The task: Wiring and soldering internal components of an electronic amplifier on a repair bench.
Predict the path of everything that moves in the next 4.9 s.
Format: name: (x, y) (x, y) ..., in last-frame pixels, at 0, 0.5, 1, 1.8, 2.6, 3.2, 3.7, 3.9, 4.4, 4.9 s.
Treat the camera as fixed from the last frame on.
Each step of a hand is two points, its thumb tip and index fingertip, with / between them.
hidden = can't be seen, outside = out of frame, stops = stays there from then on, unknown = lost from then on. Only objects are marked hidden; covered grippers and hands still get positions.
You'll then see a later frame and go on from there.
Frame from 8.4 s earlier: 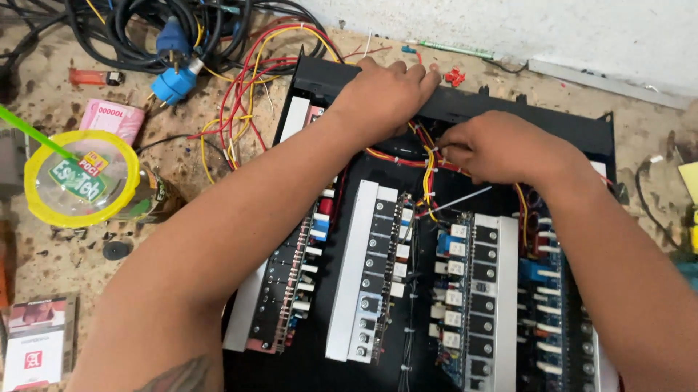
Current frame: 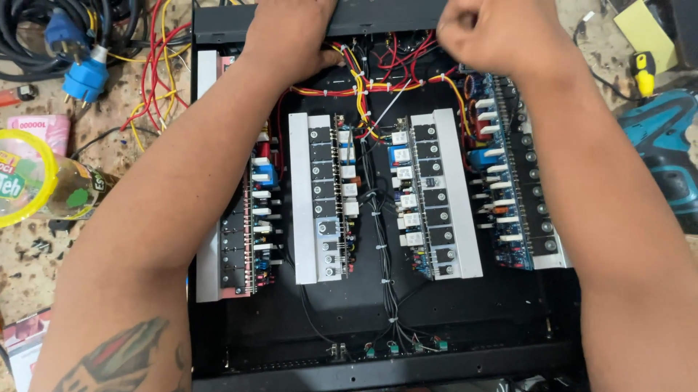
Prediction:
loose-ended red wire: (420, 49) (502, 37) (425, 63) (536, 21) (441, 16) (381, 13) (367, 8) (372, 15) (343, 9) (315, 3)
thin black wire: hidden hidden hidden hidden hidden hidden (415, 32) (405, 8) (393, 31) (419, 50)
right hand: (525, 4)/(505, 10) (420, 59)/(428, 74) (451, 51)/(448, 41) (431, 76)/(452, 69) unknown

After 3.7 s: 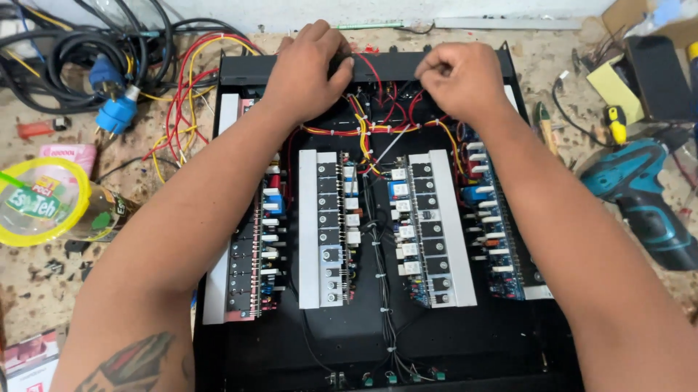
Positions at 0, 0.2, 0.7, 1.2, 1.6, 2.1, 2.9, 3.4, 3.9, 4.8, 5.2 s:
loose-ended red wire: (368, 64) (372, 70) (348, 64) (324, 59) stops
thin black wire: (409, 84) (400, 65) (390, 83) (412, 98) (404, 110) (398, 115) (400, 110) (399, 113) hidden hidden hidden
left hand: (347, 62)/(342, 55) (353, 70)/(349, 56) (373, 87)/(379, 69) (387, 114)/(375, 113) (385, 117)/(376, 118) (373, 117)/(375, 120) (386, 115)/(376, 117) (372, 117)/(369, 117) (370, 115)/(364, 117) (373, 114)/(369, 122) (370, 116)/(372, 120)
right hand: (428, 74)/(413, 78) (411, 67)/(401, 54) (415, 77)/(397, 88) (436, 91)/(420, 91) (426, 110)/(413, 118) (410, 116)/(396, 120) (416, 117)/(415, 123) (412, 119)/(411, 128) (403, 122)/(402, 122) (400, 112)/(410, 119) (395, 113)/(411, 127)

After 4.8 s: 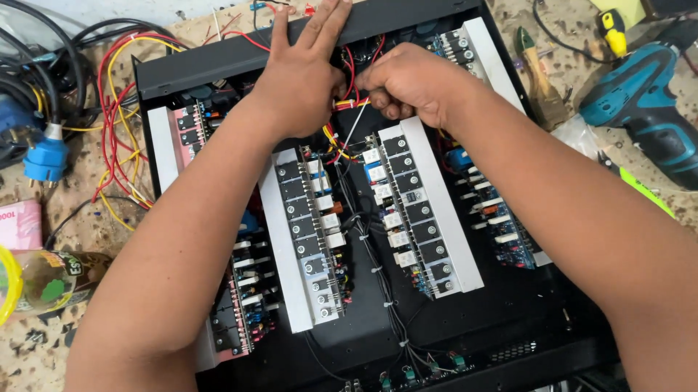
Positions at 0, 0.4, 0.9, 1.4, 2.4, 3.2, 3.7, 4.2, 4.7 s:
left hand: (330, 91)/(329, 101) (328, 94)/(333, 98) (329, 97)/(339, 96) (332, 95)/(338, 92) (328, 96)/(337, 95) (325, 99)/(339, 99) (321, 99)/(338, 98) (346, 107)/(335, 100) (338, 112)/(333, 97)
right hand: (359, 83)/(371, 90) (354, 85)/(374, 99) (363, 86)/(365, 103) (405, 37)/(408, 59) (381, 77)/(372, 81) (389, 91)/(392, 107) (367, 89)/(362, 95) (370, 90)/(365, 95) (381, 91)/(369, 109)

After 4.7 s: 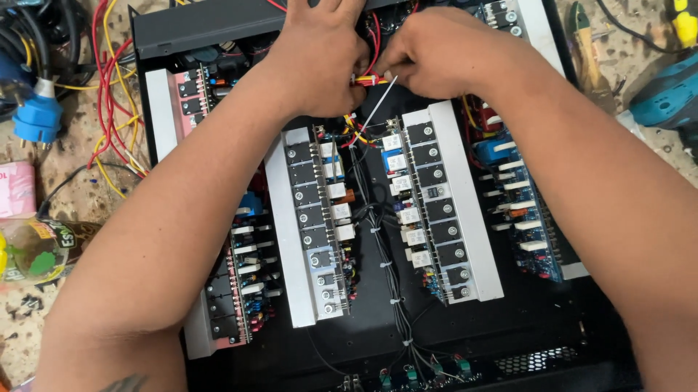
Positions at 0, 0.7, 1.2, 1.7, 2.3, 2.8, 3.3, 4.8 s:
loose-ended red wire: (277, 5) (273, 2) (271, 1) (274, 5) outside (282, 8) (292, 14) (292, 14)
left hand: (359, 88)/(354, 70) (359, 77)/(358, 62) (363, 80)/(356, 69) (358, 76)/(355, 68) (360, 80)/(353, 70) (367, 80)/(355, 65) (367, 22)/(366, 31) outside
right hand: (409, 68)/(393, 88) (409, 48)/(398, 53) (406, 66)/(388, 70) (411, 53)/(387, 64) (412, 62)/(391, 71) (425, 42)/(408, 62) (419, 47)/(404, 59) (438, 6)/(419, 36)

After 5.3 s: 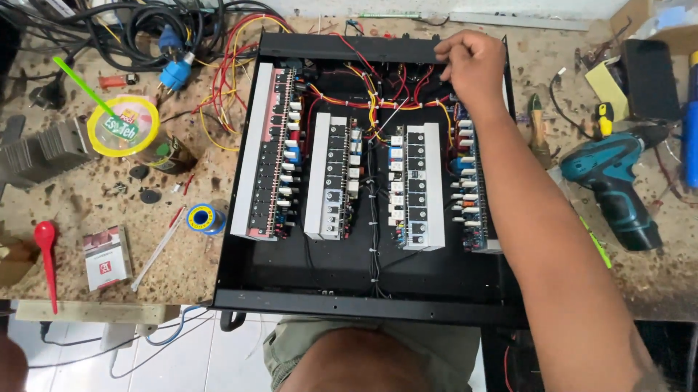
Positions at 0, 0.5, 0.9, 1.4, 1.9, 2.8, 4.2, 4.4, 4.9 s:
orange-handled soldering iron: (172, 190) (353, 196) (542, 202) (513, 109) (481, 116) (471, 116) (477, 120) (477, 117) (468, 103)
right hand: (458, 47)/(437, 51) (571, 52)/outside (500, 219)/(511, 210) (517, 97)/(506, 95) (476, 98)/(468, 97) (465, 101)/(459, 94) (471, 108)/(467, 95) (470, 103)/(465, 90) (462, 89)/(455, 84)

